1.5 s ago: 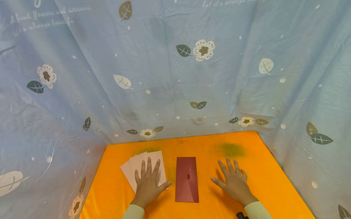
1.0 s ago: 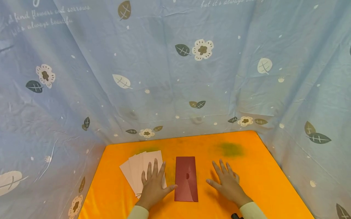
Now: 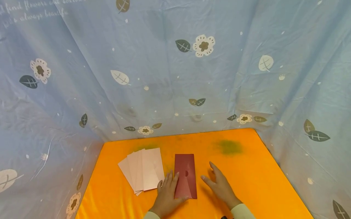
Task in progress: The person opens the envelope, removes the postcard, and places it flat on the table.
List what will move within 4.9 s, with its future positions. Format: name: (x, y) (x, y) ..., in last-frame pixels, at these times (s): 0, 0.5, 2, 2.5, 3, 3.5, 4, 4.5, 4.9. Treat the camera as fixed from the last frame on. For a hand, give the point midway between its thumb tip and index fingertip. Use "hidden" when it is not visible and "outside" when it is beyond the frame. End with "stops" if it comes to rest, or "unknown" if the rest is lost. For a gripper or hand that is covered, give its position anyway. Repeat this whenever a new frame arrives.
right hand: (207, 169) (205, 173) (193, 180) (192, 181) (193, 182) (192, 182) (193, 180) (196, 180) (202, 176)

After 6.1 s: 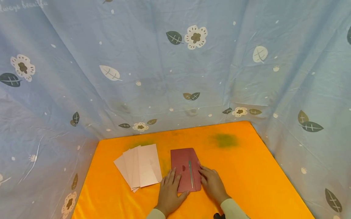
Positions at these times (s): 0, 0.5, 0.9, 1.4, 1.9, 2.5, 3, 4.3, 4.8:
left hand: (186, 184) (189, 178) (190, 176) (191, 176) (192, 178) (194, 179) (192, 177) stops
right hand: (200, 174) (200, 174) (200, 174) (200, 174) (201, 173) (201, 173) (199, 173) (193, 168) (191, 169)

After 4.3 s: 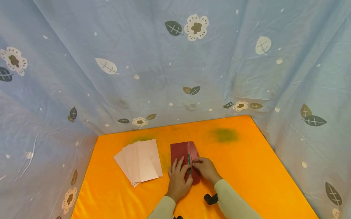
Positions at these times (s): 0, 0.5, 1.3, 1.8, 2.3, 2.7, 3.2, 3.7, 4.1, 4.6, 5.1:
green postcard with white text: (189, 160) (189, 160) (190, 160) (192, 165) (195, 164) (197, 162) (198, 158) (199, 152) (201, 149) (203, 146) (207, 144)
right hand: (193, 164) (191, 164) (192, 165) (197, 161) (203, 160) (206, 159) (208, 155) (209, 149) (211, 146) (213, 143) (217, 140)

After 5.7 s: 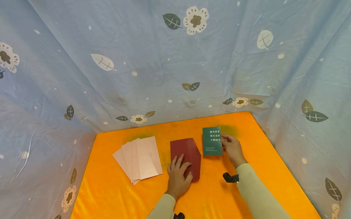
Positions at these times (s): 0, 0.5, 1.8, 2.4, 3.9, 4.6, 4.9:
green postcard with white text: (212, 141) (218, 145) (223, 152) stops
right hand: (223, 137) (228, 140) (235, 145) (220, 147) (202, 161) stops

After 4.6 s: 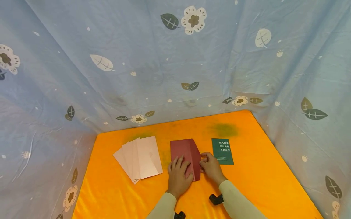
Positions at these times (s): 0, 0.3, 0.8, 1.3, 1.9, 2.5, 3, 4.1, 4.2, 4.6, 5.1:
dark red envelope: (184, 160) (184, 160) (185, 160) (185, 161) (185, 161) (185, 157) (187, 145) (187, 139) stops
left hand: (192, 168) (191, 167) (174, 162) (154, 160) (157, 163) (156, 163) (156, 163) (155, 163) (155, 163) (153, 163) (149, 163)
right hand: (201, 160) (201, 160) (202, 160) (202, 161) (202, 160) (202, 154) (203, 143) (203, 137) (204, 138) (206, 142) (209, 149)

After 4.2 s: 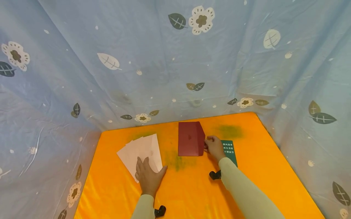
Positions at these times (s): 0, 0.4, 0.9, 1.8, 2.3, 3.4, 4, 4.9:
pale pink envelope: (150, 155) (150, 155) (151, 155) (152, 157) (159, 157) (185, 164) (187, 177) (186, 182)
left hand: (158, 163) (156, 162) (152, 162) (143, 161) (150, 159) (176, 169) (180, 182) (176, 189)
right hand: (207, 139) (210, 143) (213, 150) (216, 154) stops

